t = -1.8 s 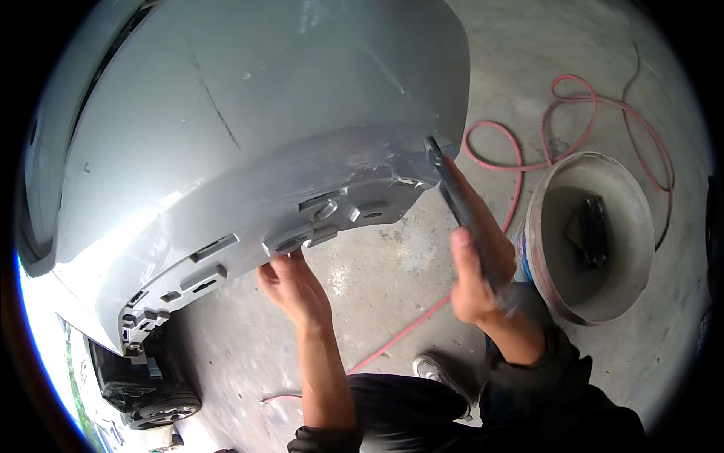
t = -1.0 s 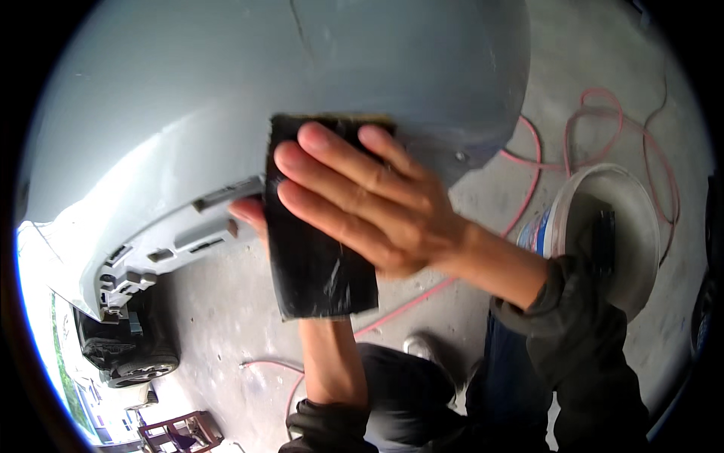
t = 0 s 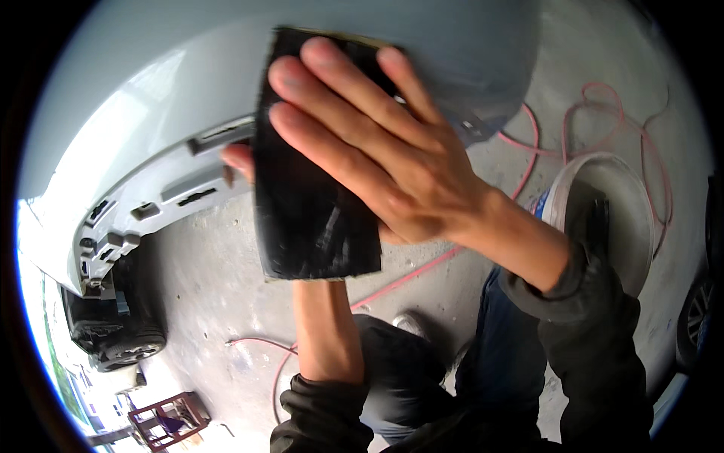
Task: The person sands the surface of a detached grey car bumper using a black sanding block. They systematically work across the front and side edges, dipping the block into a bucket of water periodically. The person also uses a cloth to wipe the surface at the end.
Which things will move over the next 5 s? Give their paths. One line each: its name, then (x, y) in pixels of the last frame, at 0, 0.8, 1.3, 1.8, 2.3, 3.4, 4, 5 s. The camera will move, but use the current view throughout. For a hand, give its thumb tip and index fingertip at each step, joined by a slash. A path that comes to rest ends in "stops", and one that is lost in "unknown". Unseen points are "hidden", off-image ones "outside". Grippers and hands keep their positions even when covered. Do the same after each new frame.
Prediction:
black sandpaper-wrapped sanding block: (320, 164) (347, 147) (433, 123) (314, 145) (350, 169) (270, 156) (341, 158) (272, 135)
left hand: (214, 161)/(281, 85) (209, 166)/(270, 94) (220, 153)/(273, 87) (211, 158)/(268, 83) (201, 165)/(246, 104) (243, 174)/(283, 123) (227, 175)/(313, 101) (327, 126)/(351, 90)
right hand: (333, 192)/(297, 113) (360, 157)/(308, 98) (425, 155)/(435, 68) (318, 209)/(286, 103) (362, 189)/(324, 124) (292, 213)/(262, 113) (347, 185)/(323, 94) (286, 182)/(268, 50)

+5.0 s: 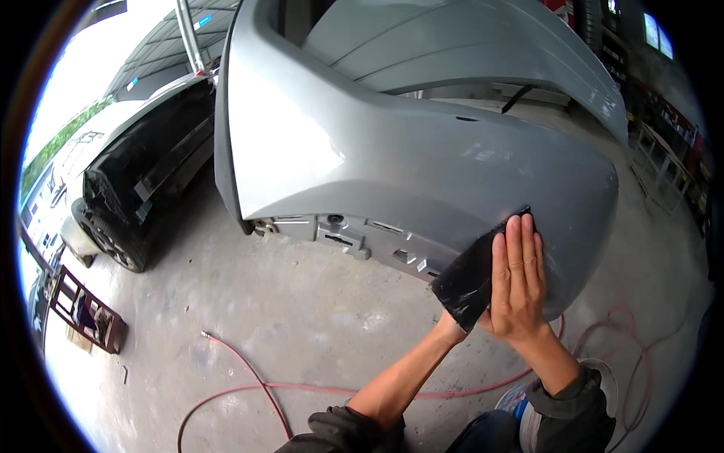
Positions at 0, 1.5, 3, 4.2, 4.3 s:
black sandpaper-wrapped sanding block: (478, 272) (509, 304) (456, 279) (435, 279) (450, 280)
left hand: (478, 275)/(492, 260) (428, 260)/(457, 238) (403, 259)/(454, 237) (431, 278)/(454, 245) (428, 266)/(466, 244)
right hand: (473, 296)/(499, 233) (502, 324)/(519, 276) (435, 318)/(482, 261) (425, 316)/(459, 252) (438, 315)/(470, 259)

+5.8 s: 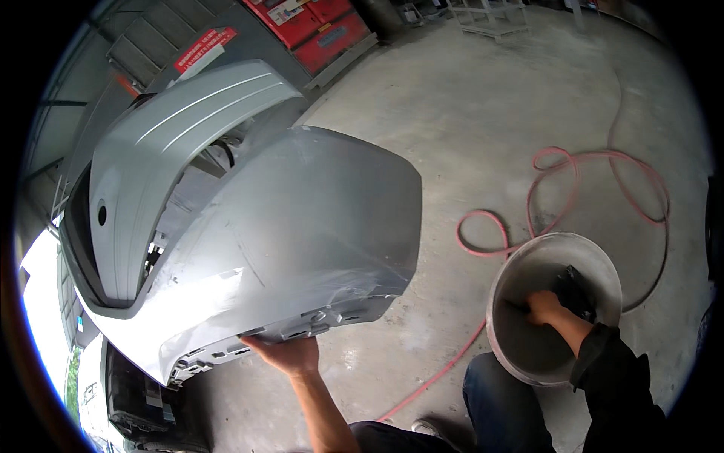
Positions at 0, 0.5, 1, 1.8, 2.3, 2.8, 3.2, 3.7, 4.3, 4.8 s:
black sandpaper-wrapped sanding block: (520, 306) (523, 310) (518, 312) (522, 299) (566, 280) (581, 298) (420, 205) (247, 263) (273, 208) (140, 223)
left hand: (242, 337)/(255, 299) (235, 338)/(248, 301) (234, 340)/(244, 305) (207, 356)/(228, 326) (216, 348)/(227, 320) (227, 356)/(235, 330) (221, 357)/(236, 325) (217, 359)/(232, 324) (236, 348)/(254, 313) (260, 343)/(277, 332)
right hand: (533, 317)/(533, 308) (527, 321)/(527, 310) (527, 322)/(525, 312) (536, 306)/(536, 304) (562, 290)/(561, 281) (585, 289)/(587, 287) (426, 227)/(417, 185) (259, 267)/(220, 240) (277, 235)/(253, 181) (139, 230)/(128, 194)

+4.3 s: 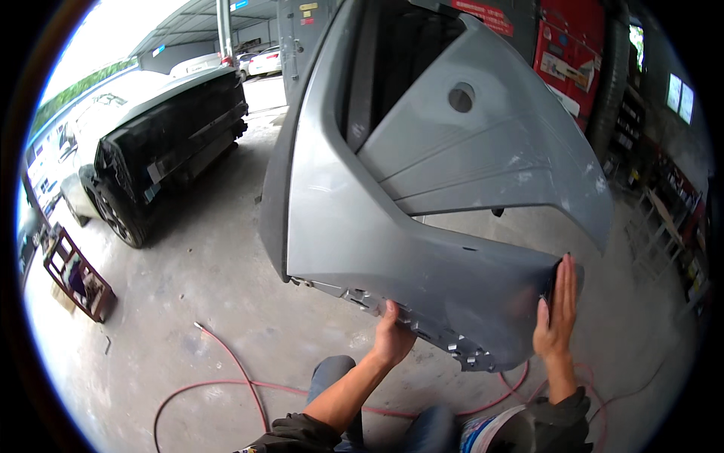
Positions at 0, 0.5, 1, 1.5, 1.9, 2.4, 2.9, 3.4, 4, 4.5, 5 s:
black sandpaper-wrapped sanding block: (552, 292) (570, 252) (565, 268) (406, 276) (374, 253) (380, 263) (427, 288) (377, 264) (357, 251) (380, 280) (359, 255)
left hand: (385, 300)/(413, 285) (400, 312)/(408, 311) (403, 267)/(387, 206) (397, 319)/(395, 324) (384, 291)/(391, 273) (371, 285)/(392, 269) (354, 288)/(392, 273) (375, 287)/(392, 270) (382, 290)/(391, 275) stops
right hand: (535, 303)/(557, 263) (567, 255)/(566, 199) (565, 276)/(556, 230) (423, 285)/(412, 233) (386, 266)/(382, 209) (395, 266)/(389, 215) (434, 294)/(429, 245) (394, 268)/(389, 218) (376, 261)/(372, 210) (391, 279)/(384, 228) (379, 270)/(365, 211)

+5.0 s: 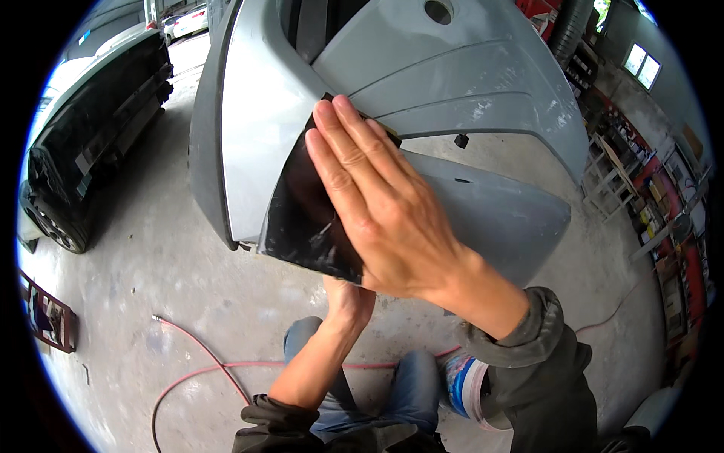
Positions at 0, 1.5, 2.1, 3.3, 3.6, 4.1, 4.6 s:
black sandpaper-wrapped sanding block: (319, 198) (323, 194) (335, 208) (313, 191) (293, 178) (516, 281) (531, 289)
left hand: (339, 237)/(347, 220) (355, 245)/(354, 227) (365, 247)/(361, 227) (362, 241)/(362, 227) (357, 246)/(362, 230) (357, 306)/(348, 294) (369, 229)/(348, 182)
right hand: (347, 214)/(321, 136) (342, 200)/(331, 134) (358, 197)/(349, 135) (334, 195)/(322, 132) (319, 190)/(309, 126) (510, 279)/(517, 234) (528, 306)/(509, 261)

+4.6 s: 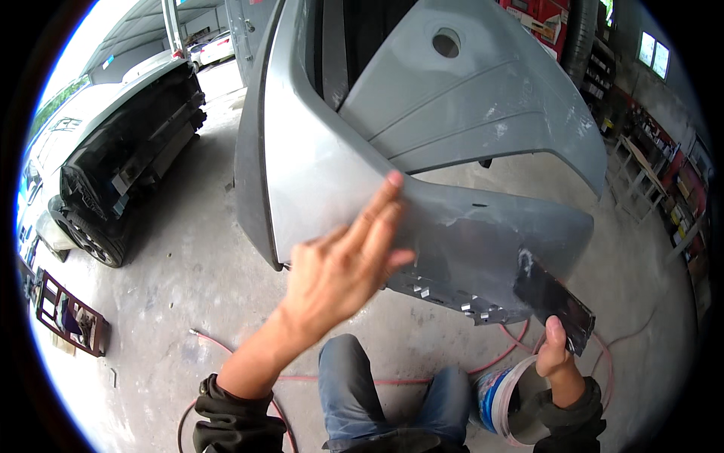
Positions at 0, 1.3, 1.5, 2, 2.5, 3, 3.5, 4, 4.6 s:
black sandpaper-wrapped sanding block: (553, 304) (440, 367) (422, 346) (461, 379) (421, 321) (410, 238) (351, 102) (356, 111) (347, 110)
left hand: (403, 253)/(384, 212) (390, 360)/(394, 382) (368, 337)/(374, 363) (421, 370)/(420, 387) (301, 142)/(260, 146) (300, 180)/(263, 198) (295, 262)/(334, 280) (299, 267)/(340, 278) (317, 277)/(343, 292)
right hand: (550, 319)/(534, 278) (432, 375)/(430, 350) (435, 353)/(425, 352) (483, 382)/(460, 362) (403, 321)/(384, 314) (389, 234)/(387, 233) (320, 117)/(352, 108) (324, 134)/(356, 104) (312, 124)/(357, 100)

